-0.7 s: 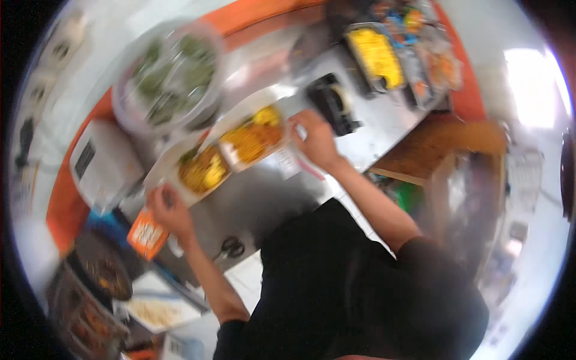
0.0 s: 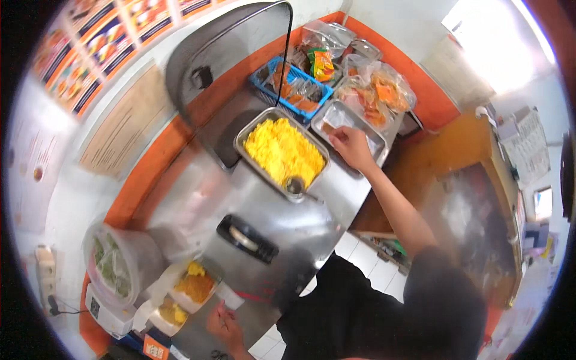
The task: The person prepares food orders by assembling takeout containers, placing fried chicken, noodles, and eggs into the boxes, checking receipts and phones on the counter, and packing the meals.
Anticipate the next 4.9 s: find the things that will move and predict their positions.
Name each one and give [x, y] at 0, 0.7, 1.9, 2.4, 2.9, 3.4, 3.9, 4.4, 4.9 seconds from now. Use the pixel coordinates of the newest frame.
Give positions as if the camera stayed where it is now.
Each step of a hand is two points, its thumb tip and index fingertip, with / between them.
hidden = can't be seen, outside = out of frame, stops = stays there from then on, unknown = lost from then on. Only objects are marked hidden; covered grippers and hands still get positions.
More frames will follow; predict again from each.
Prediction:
left hand: [226, 302]/[227, 302] [302, 263]/[298, 264] outside outside/[231, 357] [238, 354]/[237, 351] [298, 335]/[300, 332] [359, 327]/[355, 328] [348, 324]/[344, 324] [312, 338]/[308, 336]
right hand: [331, 136]/[332, 135] [305, 60]/[305, 59] [156, 303]/[154, 301] [152, 310]/[152, 307] [236, 282]/[237, 276] [342, 61]/[338, 58] [324, 45]/[320, 43] [331, 46]/[330, 42] [277, 177]/[275, 170]

